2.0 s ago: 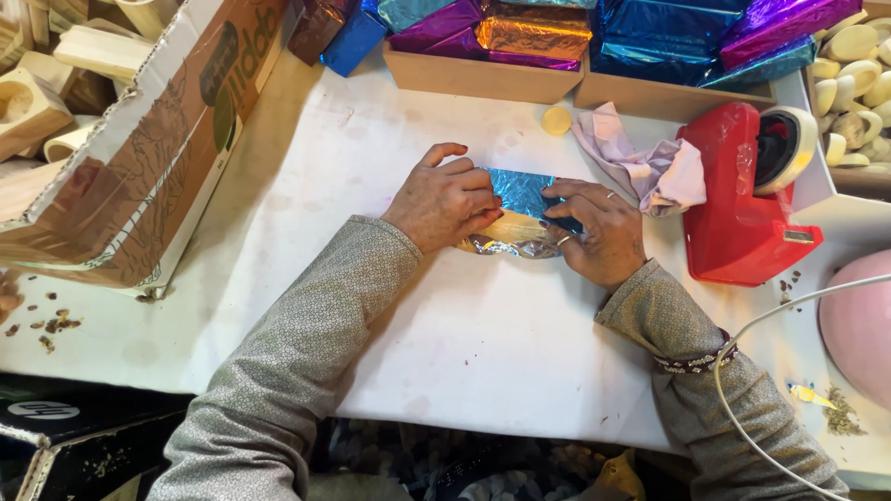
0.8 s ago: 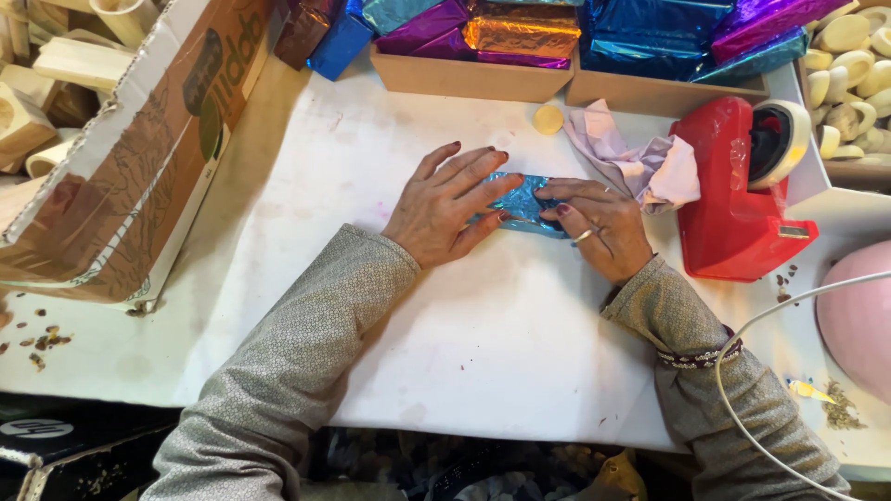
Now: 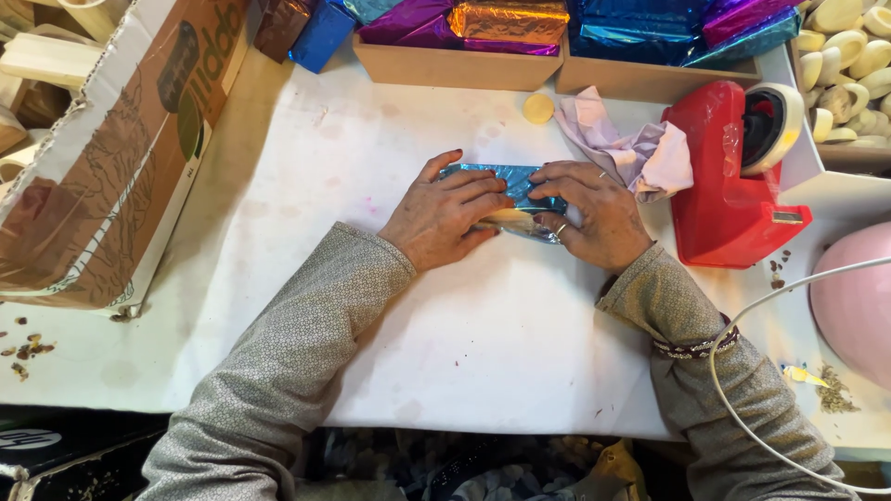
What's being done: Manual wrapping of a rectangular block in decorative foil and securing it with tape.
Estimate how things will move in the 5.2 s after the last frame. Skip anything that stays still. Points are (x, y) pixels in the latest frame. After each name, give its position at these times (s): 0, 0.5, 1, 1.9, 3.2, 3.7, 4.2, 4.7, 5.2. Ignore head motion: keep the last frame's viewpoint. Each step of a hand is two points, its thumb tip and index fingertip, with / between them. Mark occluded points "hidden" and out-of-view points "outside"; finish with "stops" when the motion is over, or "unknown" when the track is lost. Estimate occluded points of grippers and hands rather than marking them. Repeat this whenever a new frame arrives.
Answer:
left hand: (492, 241)/(509, 203) (495, 211)/(492, 206) (479, 230)/(480, 186) (477, 217)/(481, 175) (475, 219)/(482, 206) (456, 235)/(463, 202) (451, 202)/(447, 193) (474, 226)/(471, 211) (475, 223)/(481, 197)
right hand: (540, 220)/(536, 195) (535, 254)/(534, 203) (540, 210)/(538, 199) (541, 208)/(544, 202) (539, 198)/(537, 176) stops

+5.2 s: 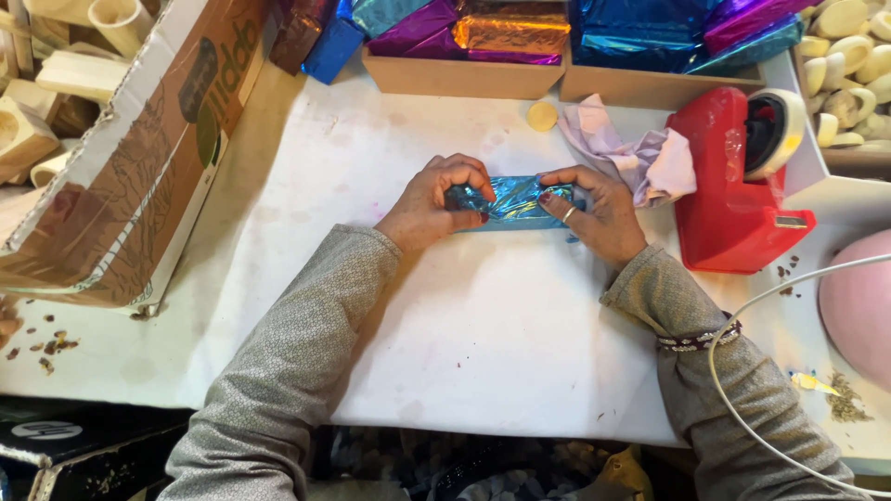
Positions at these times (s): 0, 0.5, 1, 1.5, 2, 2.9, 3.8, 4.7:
wooden block wrapped in blue foil: (512, 202) (532, 206) stops
strip of clear tape: hidden hidden hidden hidden hidden (817, 171) (808, 170) (801, 198)
left hand: (483, 229)/(488, 203) (532, 223)/(522, 193) (533, 218)/(528, 204) (527, 222)/(531, 211) (530, 223)/(532, 211) (527, 216)/(529, 198) (528, 212)/(534, 183) (529, 211)/(531, 195)
right hand: (547, 202)/(544, 185) (547, 205)/(546, 186) (597, 174)/(586, 161) (578, 209)/(574, 204) (557, 206)/(558, 181) (845, 191)/(833, 190) (835, 183)/(823, 189) (830, 219)/(837, 219)

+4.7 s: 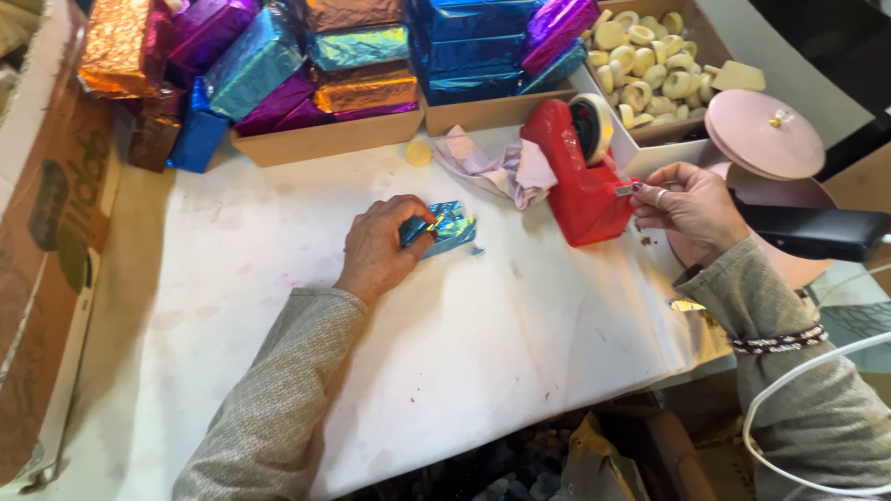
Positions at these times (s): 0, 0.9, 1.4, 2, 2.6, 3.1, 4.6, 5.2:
strip of clear tape: (622, 177) (641, 194) (636, 194) (632, 200) (568, 221) (442, 227) (458, 209) hidden
left hand: (432, 242)/(429, 227) (430, 241)/(427, 227) (431, 241)/(427, 228) (434, 240)/(429, 226) (437, 239)/(431, 221) (434, 244)/(430, 225) (440, 238)/(437, 221) (414, 274)/(413, 190)
right hand: (644, 187)/(649, 186) (665, 187)/(646, 203) (644, 194)/(635, 202) (636, 203)/(632, 214) (576, 220)/(569, 232) (456, 230)/(456, 240) (471, 190)/(472, 212) (483, 181)/(475, 207)

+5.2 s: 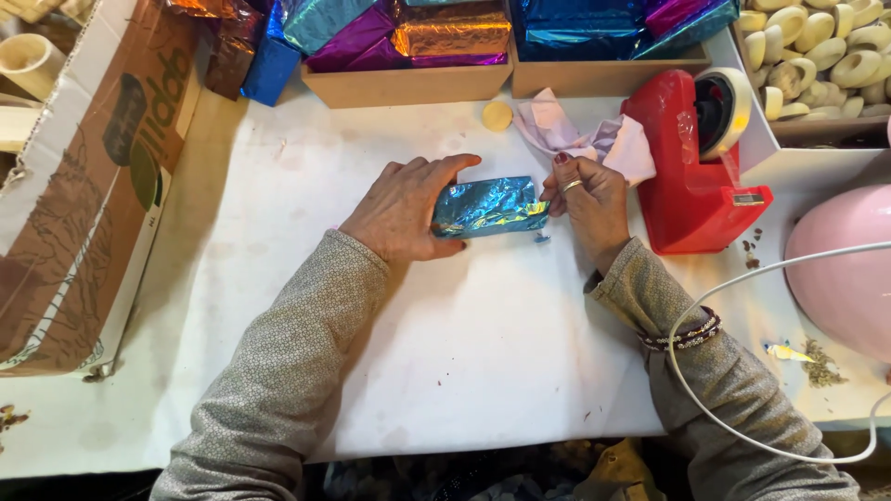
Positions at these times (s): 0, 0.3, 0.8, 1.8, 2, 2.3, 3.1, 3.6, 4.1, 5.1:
wooden block wrapped in blue foil: (487, 207) (467, 158) (484, 171) (484, 200) (489, 207) (486, 209) (488, 224) stops
left hand: (460, 254)/(476, 160) (453, 209)/(443, 129) (492, 218)/(459, 150) (477, 214)/(482, 138) (483, 221)/(481, 164) (482, 224)/(478, 189) (487, 219)/(488, 203) (486, 219)/(491, 201) (493, 215)/(494, 180) (497, 218)/(500, 202)
right hand: (563, 160)/(548, 187) (566, 162)/(557, 179) (511, 204)/(501, 190) (494, 239)/(510, 173) (506, 232)/(515, 169) (510, 218)/(516, 173) (521, 212)/(517, 176) (520, 203)/(516, 193) (521, 206)/(516, 192) (516, 213)/(514, 192)

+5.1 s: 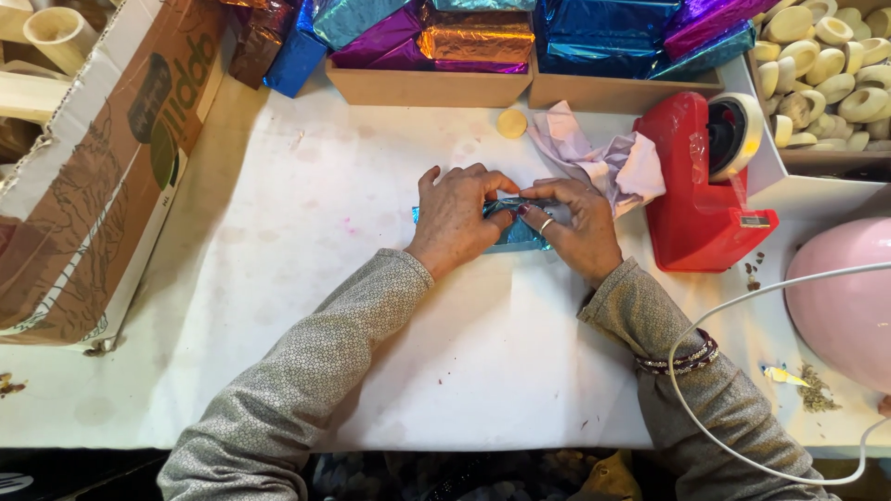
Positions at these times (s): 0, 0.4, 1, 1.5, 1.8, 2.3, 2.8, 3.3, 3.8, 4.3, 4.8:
strip of clear tape: hidden hidden hidden hidden hidden hidden hidden hidden (740, 180) (763, 166) (755, 190)
left hand: (510, 219)/(514, 203) (509, 220)/(513, 203) (509, 218)/(513, 211) (508, 215)/(512, 203) (468, 166)/(470, 151) (507, 218)/(511, 207) stops
right hand: (528, 215)/(527, 194) (534, 204)/(530, 195) (547, 214)/(540, 203) (537, 214)/(528, 200) (539, 216)/(531, 202) (547, 209)/(541, 197) (561, 203)/(551, 192) (717, 190)/(720, 166) (754, 196)/(742, 206) (772, 179)/(768, 178) (781, 208)/(786, 202)

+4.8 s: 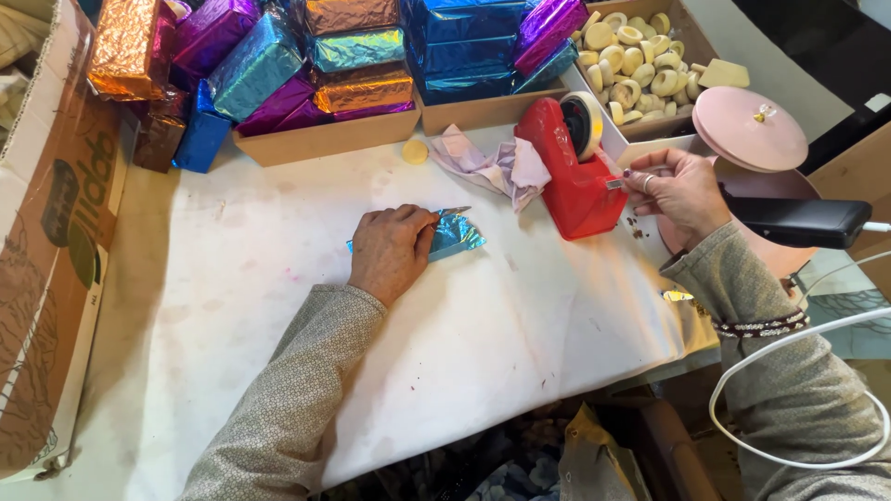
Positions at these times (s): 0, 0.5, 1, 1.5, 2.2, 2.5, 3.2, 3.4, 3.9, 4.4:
strip of clear tape: (611, 166) (622, 184) (618, 190) (620, 190) (502, 207) (444, 212) (444, 219) (444, 218) hidden hidden
left hand: (431, 230)/(432, 223) (431, 231)/(432, 224) (430, 230)/(432, 223) (430, 229)/(430, 223) (429, 232)/(433, 224) (429, 231)/(433, 225) (434, 232)/(431, 229) (433, 231)/(431, 228) (433, 231)/(432, 220) (453, 236)/(433, 199)
right hand: (631, 174)/(634, 169) (630, 187)/(635, 186) (629, 193)/(623, 200) (624, 191)/(619, 199) (515, 208)/(510, 216) (449, 205)/(450, 216) (450, 217)/(469, 226) (449, 218)/(477, 224) (467, 214)/(472, 224) (481, 195)/(481, 206)

